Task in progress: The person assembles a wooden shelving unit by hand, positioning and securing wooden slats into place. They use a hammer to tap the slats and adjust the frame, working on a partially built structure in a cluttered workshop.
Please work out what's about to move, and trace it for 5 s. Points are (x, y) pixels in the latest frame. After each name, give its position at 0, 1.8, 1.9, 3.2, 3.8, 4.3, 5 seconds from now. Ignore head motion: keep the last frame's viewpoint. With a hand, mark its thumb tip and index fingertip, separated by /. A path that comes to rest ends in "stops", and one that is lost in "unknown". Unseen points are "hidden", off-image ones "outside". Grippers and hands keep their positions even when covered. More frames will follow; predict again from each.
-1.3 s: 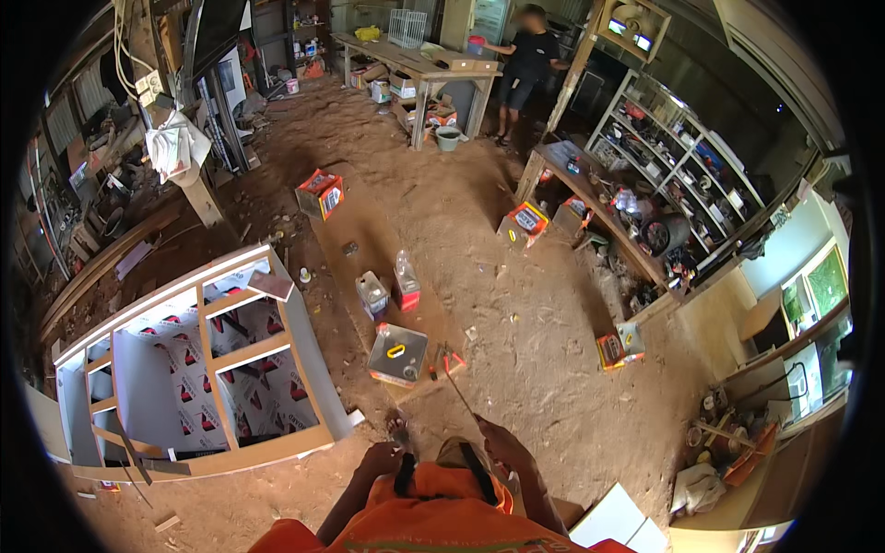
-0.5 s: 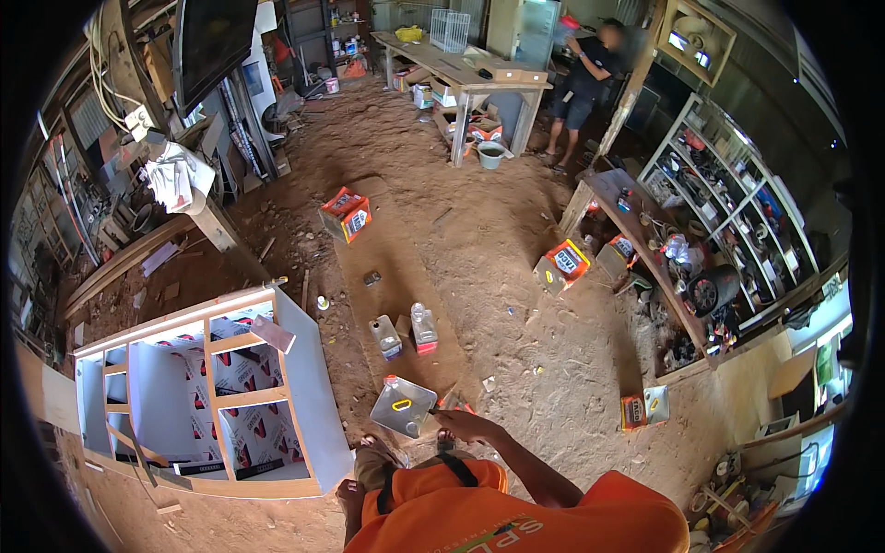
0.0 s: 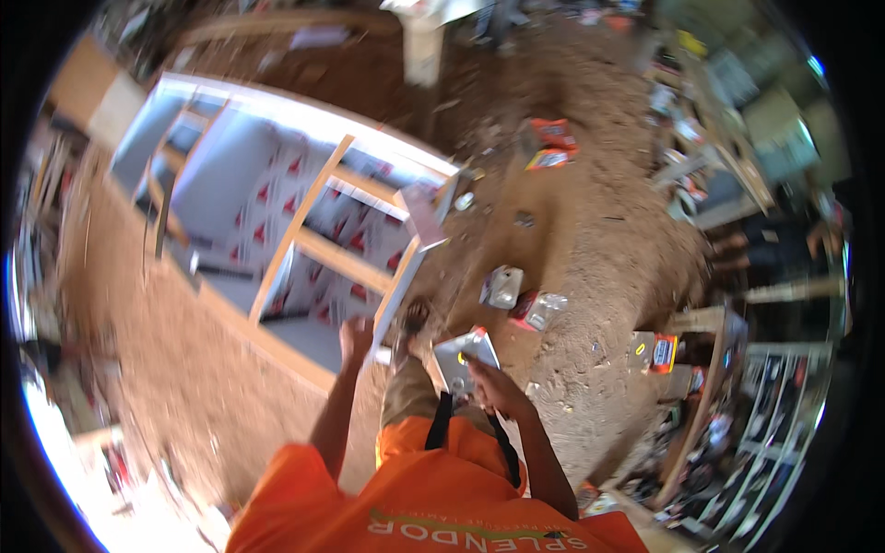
flat metal file: (466, 359) (385, 280) (384, 280) (392, 289) stops
left hand: (369, 322)/(362, 324) (356, 280)/(354, 265) (359, 280)/(361, 265) (376, 295)/(383, 281) stops
right hand: (472, 365)/(463, 359) (397, 280)/(400, 291) (398, 281)/(402, 291) (396, 291)/(400, 289) (394, 287)/(401, 292) (392, 286)/(400, 293) (395, 288)/(405, 298)

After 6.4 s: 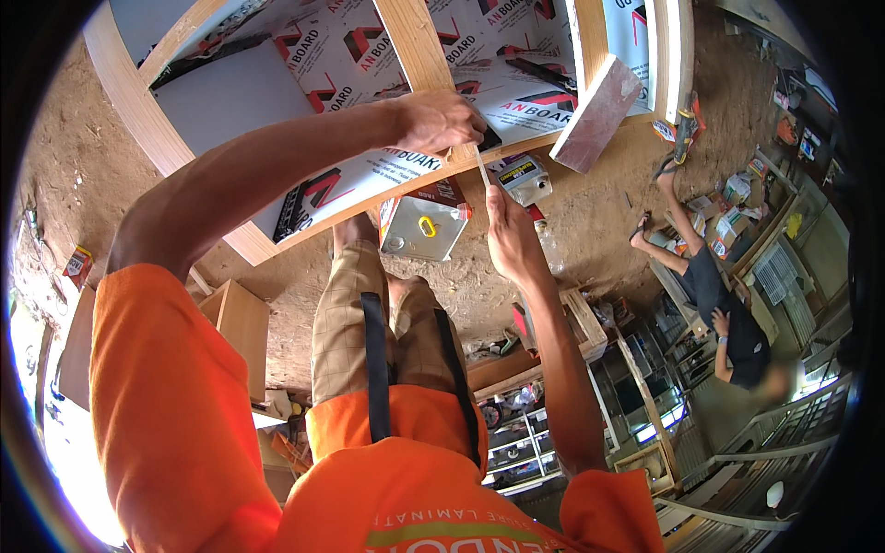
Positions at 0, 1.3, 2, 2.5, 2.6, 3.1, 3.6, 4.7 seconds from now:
left hand: (446, 152)/(467, 136) (453, 149)/(473, 145) (455, 143)/(459, 142) (450, 147)/(478, 142) (451, 148)/(481, 140) (462, 143)/(478, 138) (449, 150)/(471, 138) (457, 146)/(472, 139)
right hand: (493, 184)/(484, 193) (503, 196)/(492, 195) (490, 194)/(489, 205) (474, 186)/(494, 198) (475, 177)/(489, 189) (485, 184)/(491, 167) (480, 194)/(491, 159) (479, 190)/(494, 153)

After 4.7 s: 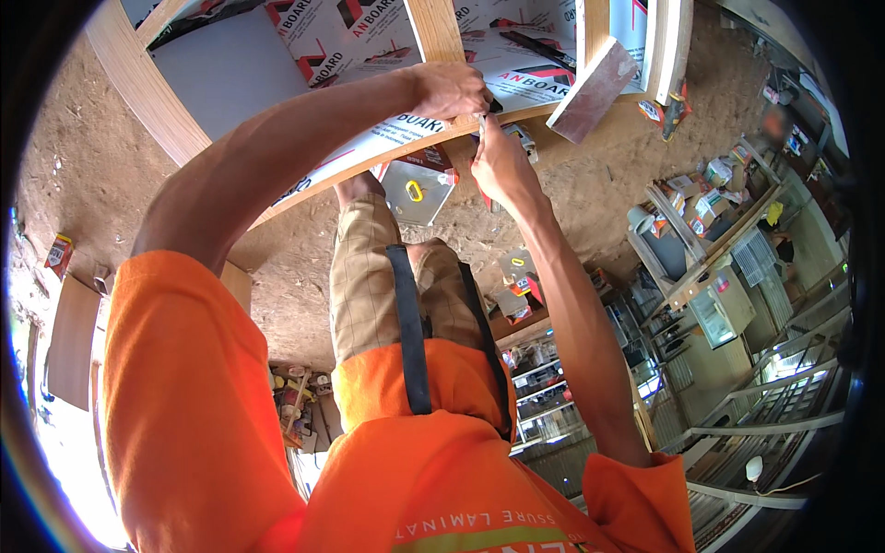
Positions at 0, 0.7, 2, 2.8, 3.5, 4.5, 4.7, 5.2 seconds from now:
flat metal file: (483, 123) (492, 127) (484, 129) (490, 198) (494, 251) (467, 259) (461, 262) (459, 277)
left hand: (455, 112)/(470, 105) (455, 117)/(480, 105) (441, 120)/(477, 108) (417, 108)/(432, 96) (415, 82)/(420, 71) (407, 103)/(434, 95) (415, 105)/(432, 94) (412, 99)/(420, 85)
right hand: (477, 153)/(492, 120) (484, 160)/(497, 135) (484, 155)/(492, 132) (499, 289)/(507, 276) (491, 264)/(487, 255) (459, 270)/(446, 262) (455, 274)/(441, 267) (452, 286)/(439, 278)

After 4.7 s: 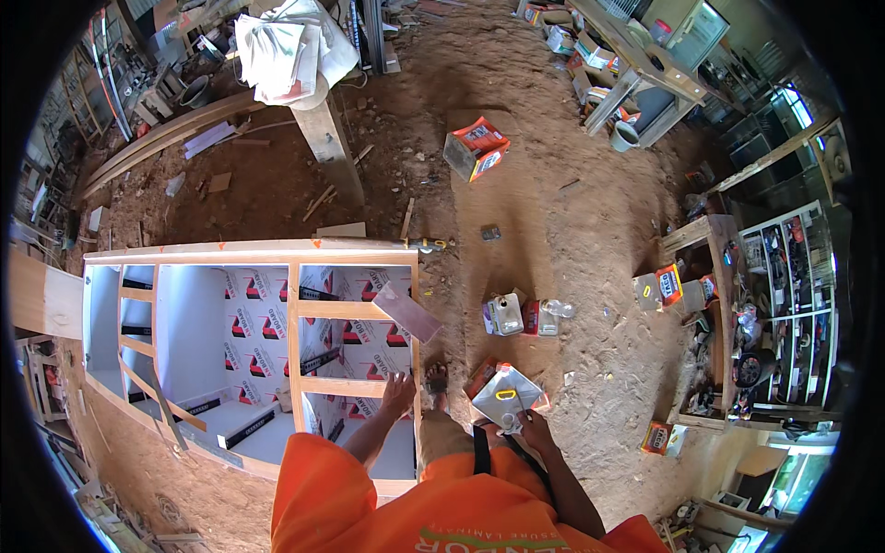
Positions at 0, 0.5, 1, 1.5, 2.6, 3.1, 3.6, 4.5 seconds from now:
flat metal file: (520, 404) (531, 409) (515, 414) (517, 419) (512, 404) (522, 416) (526, 429) (520, 426)
reddish rectangular sanding block: (407, 312) (407, 312) (407, 312) (409, 310) (418, 368) (418, 369) (415, 377) (415, 377)
left hand: (411, 395)/(410, 384) (409, 394)/(405, 387) (416, 346)/(400, 331) (422, 315)/(396, 321) (419, 386)/(403, 378) (415, 387)/(398, 386) (403, 335)/(394, 316) (392, 321)/(394, 307)
right hand: (520, 413)/(520, 416) (529, 418)/(526, 421) (521, 425)/(519, 423) (523, 432)/(521, 433) (521, 418)/(521, 420) (530, 432)/(527, 436) (536, 446)/(530, 449) (529, 441)/(524, 444)

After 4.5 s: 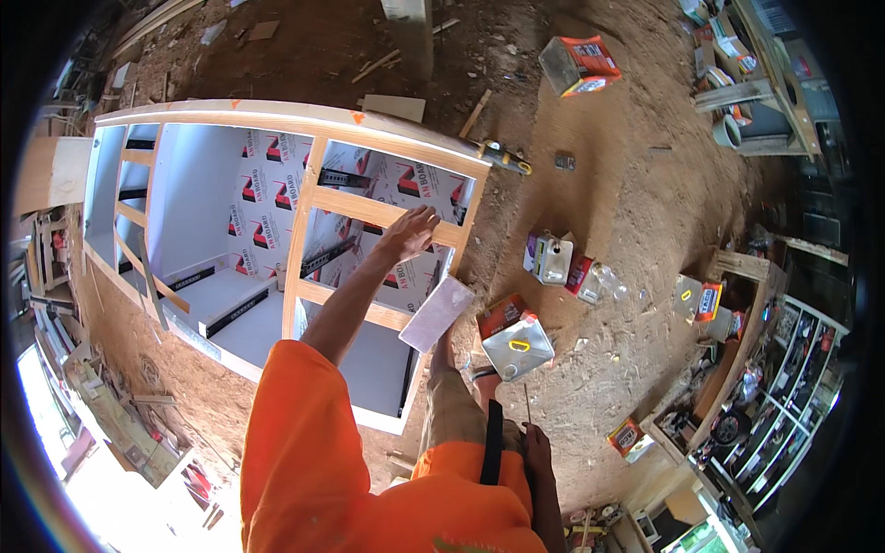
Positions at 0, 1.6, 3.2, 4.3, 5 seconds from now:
flat metal file: (527, 404) hidden (480, 390) (473, 395) (484, 397)
left hand: (429, 239)/(436, 222) (407, 203)/(401, 204) (425, 469)/(428, 461) (410, 484)/(408, 478) (432, 456)/(424, 451)
right hand: (529, 426)/(521, 424) (414, 206)/(419, 209) (478, 405)/(481, 405) (473, 406)/(475, 402) (509, 437)/(513, 427)

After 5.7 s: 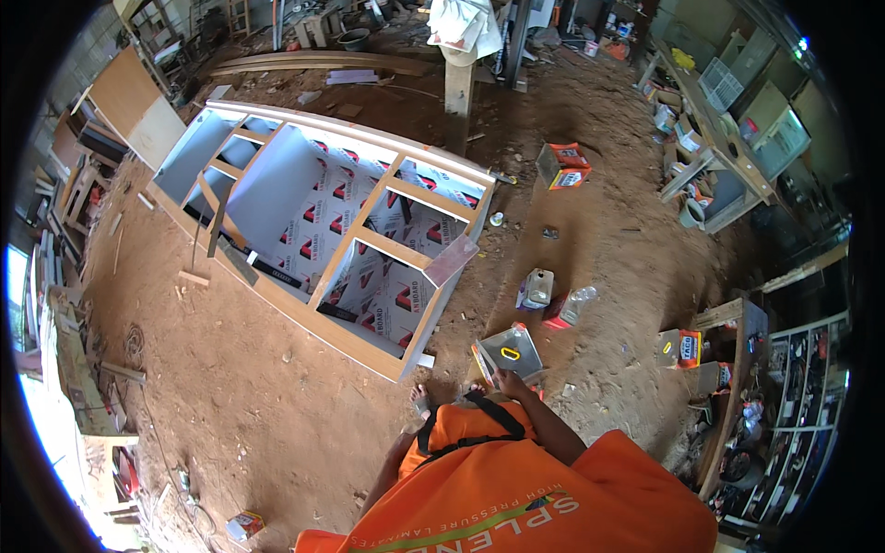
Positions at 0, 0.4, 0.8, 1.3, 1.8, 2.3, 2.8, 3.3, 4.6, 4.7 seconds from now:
flat metal file: (487, 362) (487, 357) (501, 366) (524, 375) (513, 373) (502, 371) (492, 352) (502, 348) (390, 233) (386, 236)
left hand: (425, 437)/(415, 444) (422, 436)/(417, 448) (424, 433)/(417, 438) (423, 421)/(417, 423) (407, 420)/(400, 417) (369, 320)/(360, 302) (368, 256)/(365, 233) (360, 249)/(367, 231) (365, 233)/(354, 241) (364, 233)/(354, 241)
right hand: (493, 368)/(492, 380) (492, 365)/(493, 380) (506, 371)/(507, 384) (530, 378)/(526, 394) (519, 383)/(518, 396) (502, 375)/(494, 389) (492, 361)/(489, 374) (503, 357)/(493, 371) (396, 234)/(403, 238) (392, 237)/(396, 240)

